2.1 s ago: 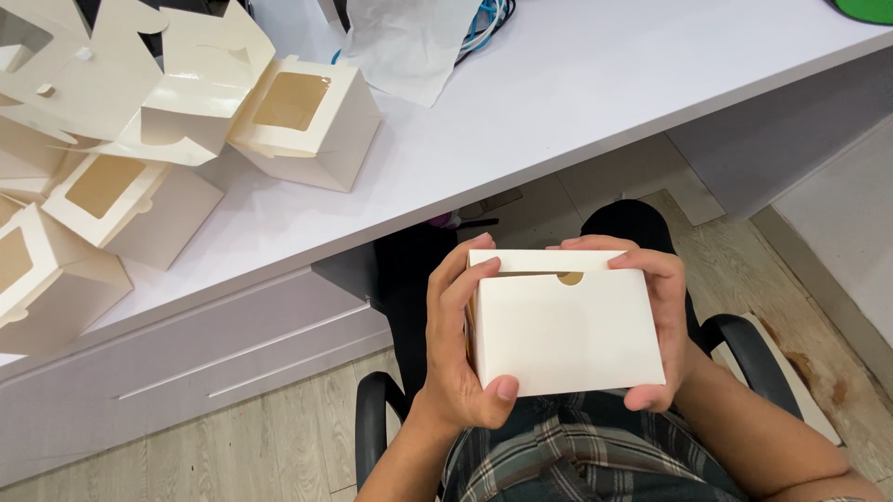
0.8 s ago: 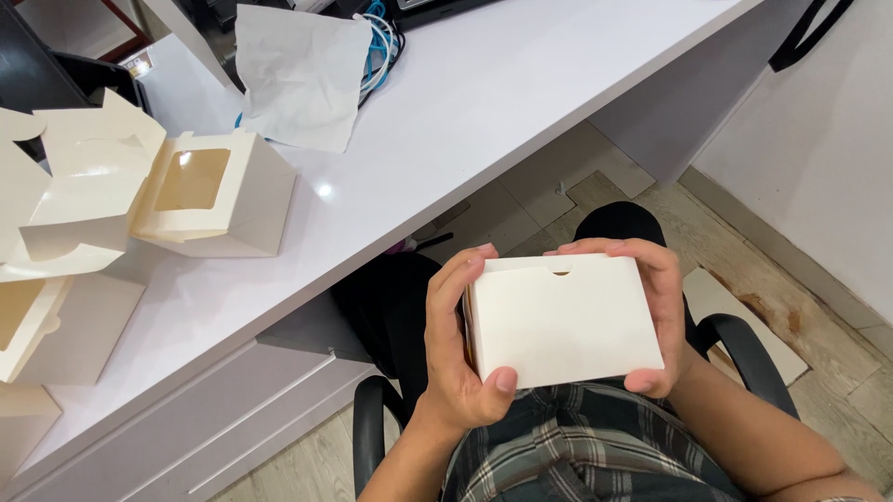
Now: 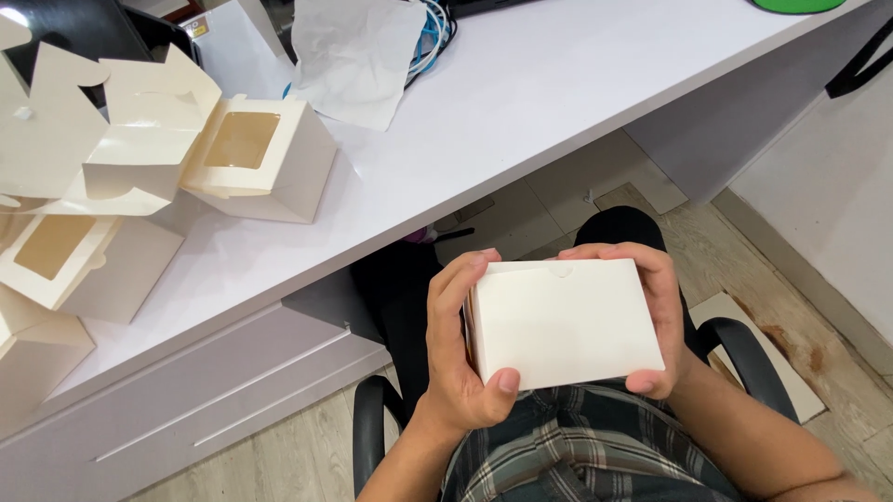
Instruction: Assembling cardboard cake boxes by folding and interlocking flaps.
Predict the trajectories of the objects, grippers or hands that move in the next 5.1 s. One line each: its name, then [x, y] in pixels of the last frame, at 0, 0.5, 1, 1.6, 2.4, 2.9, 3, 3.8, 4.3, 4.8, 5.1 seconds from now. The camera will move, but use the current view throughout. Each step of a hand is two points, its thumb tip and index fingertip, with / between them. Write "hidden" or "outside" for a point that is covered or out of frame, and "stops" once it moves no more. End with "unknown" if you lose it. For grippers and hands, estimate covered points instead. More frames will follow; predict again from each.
white cake box with window: [565, 322] [512, 338] [519, 327] [584, 301] [547, 318] [506, 337] [507, 336] [559, 322] [585, 314] [524, 344] [494, 349]
left hand: [513, 371]/[483, 267] [476, 387]/[441, 285] [480, 377]/[439, 266] [527, 345]/[495, 246] [501, 361]/[463, 266] [467, 385]/[431, 290] [467, 383]/[433, 286] [519, 368]/[512, 297] [534, 363]/[535, 298] [491, 388]/[491, 316] [466, 393]/[464, 323]
right hand: [635, 382]/[612, 261] [598, 381]/[563, 261] [605, 380]/[575, 255] [647, 371]/[636, 244] [622, 372]/[602, 251] [591, 381]/[561, 258] [591, 382]/[562, 261] [635, 381]/[620, 248] [649, 374]/[625, 265] [606, 380]/[572, 272] [581, 379]/[542, 274]

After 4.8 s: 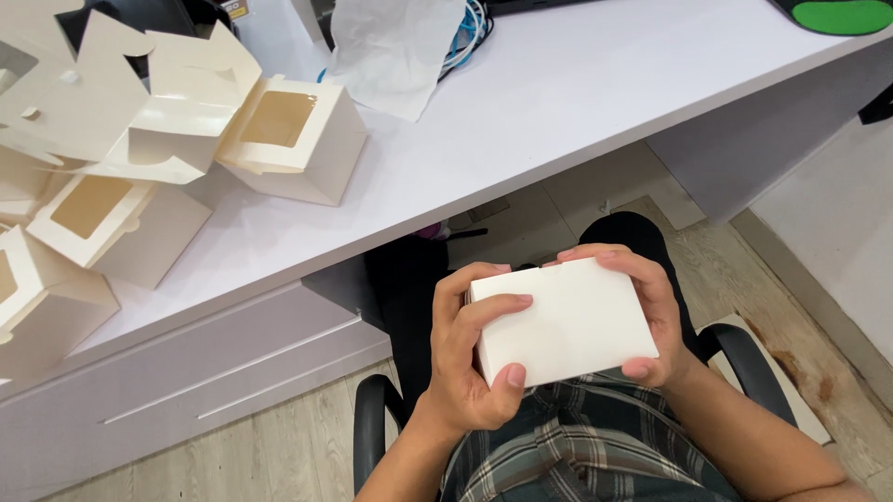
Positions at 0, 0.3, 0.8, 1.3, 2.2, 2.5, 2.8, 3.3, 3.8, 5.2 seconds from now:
white cake box with window: [562, 321] [524, 326] [543, 313] [609, 283] [571, 280] [555, 272] [566, 129] [581, 61] stops
unfolded white cake box blank: [120, 100] [120, 100] [120, 100] [120, 100] [120, 100] [120, 100] [120, 100] [117, 99] [353, 87] [513, 196]
left hand: [520, 366]/[522, 300] [495, 370]/[495, 305] [504, 359]/[501, 286] [546, 342]/[546, 279] [551, 366]/[524, 307] [500, 342]/[461, 252] [231, 170]/[152, 131] [186, 146]/[164, 129] [404, 230]/[414, 254] [510, 369]/[462, 285]
right hand: [631, 370]/[603, 264] [606, 367]/[572, 264] [622, 371]/[591, 251] [656, 372]/[643, 253] [619, 353]/[626, 222] [600, 339]/[646, 205] [578, 178]/[626, 109] [557, 202]/[577, 108] [642, 210]/[626, 146] [652, 277]/[578, 248]

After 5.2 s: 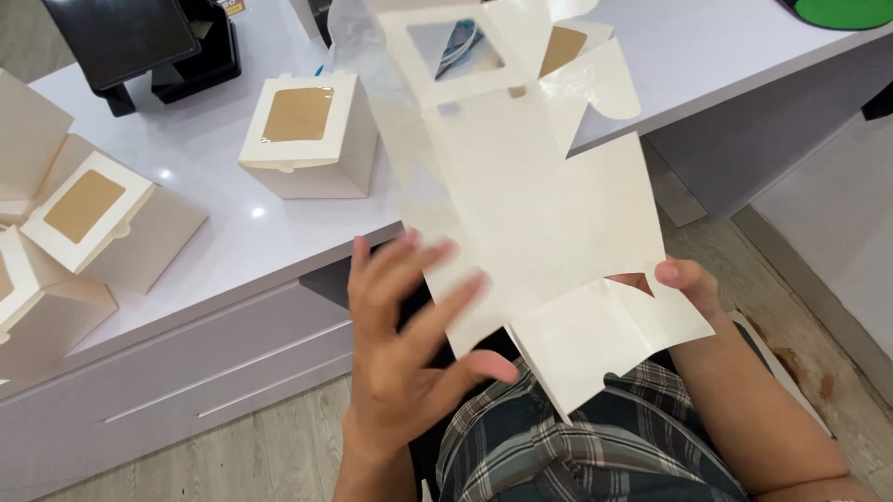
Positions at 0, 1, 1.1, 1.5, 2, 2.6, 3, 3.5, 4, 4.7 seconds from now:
unfolded white cake box blank: [513, 188] [516, 173] [533, 170] [578, 163] [515, 208] [386, 211] [385, 203] [451, 168] [474, 159] [413, 202]
left hand: [510, 364]/[461, 277] [527, 324]/[436, 203] [536, 330]/[449, 197] [568, 313]/[501, 180] [523, 305]/[455, 181] [458, 323]/[400, 312] [456, 318]/[397, 312] [513, 298]/[460, 284] [525, 289]/[477, 274] [483, 304]/[456, 299]
right hand: [656, 270]/[580, 241] [617, 292]/[567, 212] [625, 303]/[585, 211] [644, 314]/[620, 216] [661, 288]/[620, 246] [653, 257]/[652, 214] [616, 321]/[606, 271] [638, 308]/[637, 298] [656, 310]/[657, 303] [594, 289]/[591, 276]

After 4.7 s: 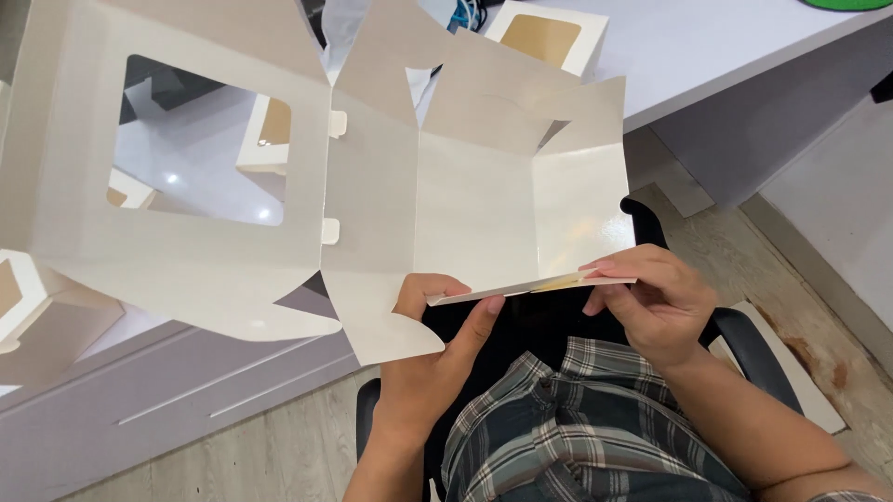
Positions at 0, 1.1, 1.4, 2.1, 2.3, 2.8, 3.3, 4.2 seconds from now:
unfolded white cake box blank: [416, 202] [492, 191] [521, 182] [461, 196] [438, 200] [429, 204] [442, 199] [442, 202]
left hand: [490, 303]/[462, 298] [554, 297]/[539, 293] [582, 296]/[561, 289] [532, 294]/[514, 292] [507, 296]/[500, 293] [498, 302]/[502, 304] [505, 295]/[510, 297] [508, 297]/[503, 300]
right hand: [601, 285]/[599, 272] [623, 298]/[634, 292] [648, 297]/[662, 289] [615, 281]/[620, 275] [595, 286]/[594, 275] [605, 284]/[601, 275] [607, 284]/[603, 273] [601, 292]/[592, 280]

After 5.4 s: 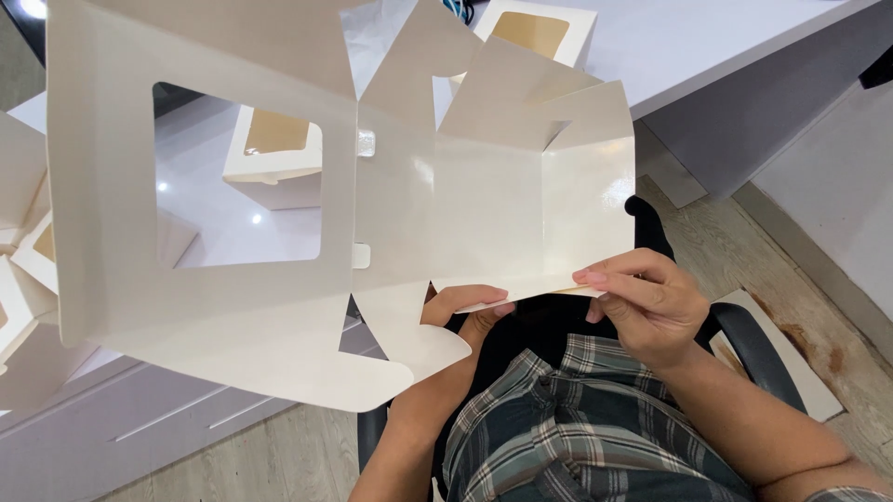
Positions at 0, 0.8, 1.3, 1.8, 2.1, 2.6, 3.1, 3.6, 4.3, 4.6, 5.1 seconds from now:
unfolded white cake box blank: [433, 206] [430, 206] [454, 198] [494, 177] [529, 175] [515, 169] [428, 259] [427, 273] [432, 278] [434, 280] [481, 265]
left hand: [500, 309]/[499, 305] [496, 316]/[498, 313] [518, 299]/[523, 295] [548, 282]/[546, 261] [564, 281]/[562, 213] [567, 363]/[573, 299] [472, 344]/[499, 319] [470, 338]/[502, 306] [483, 329]/[510, 300] [473, 334]/[509, 311] [531, 351]/[554, 344]
right hand: [599, 287]/[588, 279] [584, 285]/[570, 274] [618, 277]/[612, 268] [634, 284]/[625, 278] [698, 260]/[691, 256] [666, 255]/[663, 249] [584, 309]/[563, 326] [560, 298]/[561, 298] [541, 307]/[538, 301] [562, 311]/[560, 302] [633, 256]/[631, 189]

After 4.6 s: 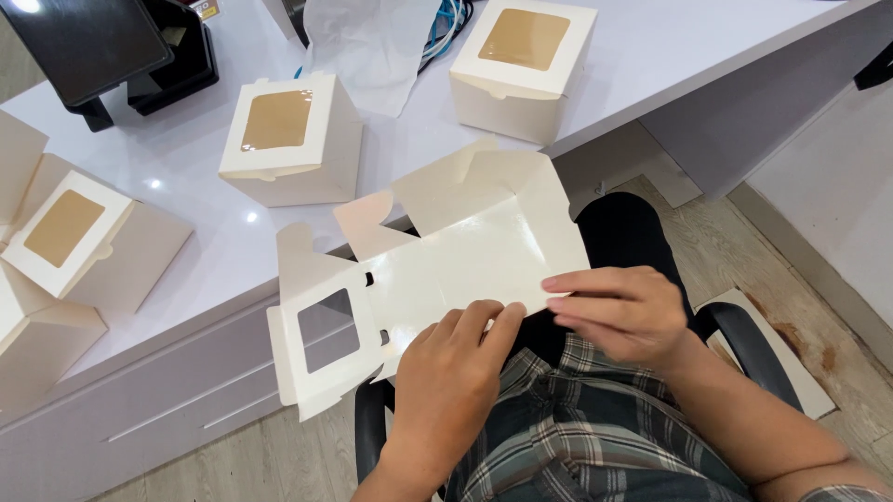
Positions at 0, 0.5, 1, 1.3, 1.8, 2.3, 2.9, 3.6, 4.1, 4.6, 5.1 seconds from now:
unfolded white cake box blank: [435, 279] [482, 264] [534, 303] [549, 298] [550, 293] [495, 328] [473, 339] [530, 327] [566, 325] [492, 329] [443, 364]
left hand: [474, 334]/[511, 311] [532, 351]/[556, 344] [551, 291]/[534, 246] [495, 250]/[552, 246] [490, 260]/[538, 258] [454, 286]/[493, 289] [449, 308]/[475, 304] [506, 266]/[542, 274] [518, 259]/[574, 269] [507, 269]/[532, 279] [461, 297]/[488, 305]
right hand: [564, 311]/[563, 301] [636, 255]/[634, 187] [681, 266]/[649, 235] [684, 284]/[655, 248] [698, 271]/[668, 251] [654, 244]/[635, 241] [617, 241]/[596, 237] [685, 279]/[638, 275] [723, 271]/[677, 270] [616, 294]/[570, 275] [548, 327]/[497, 292]

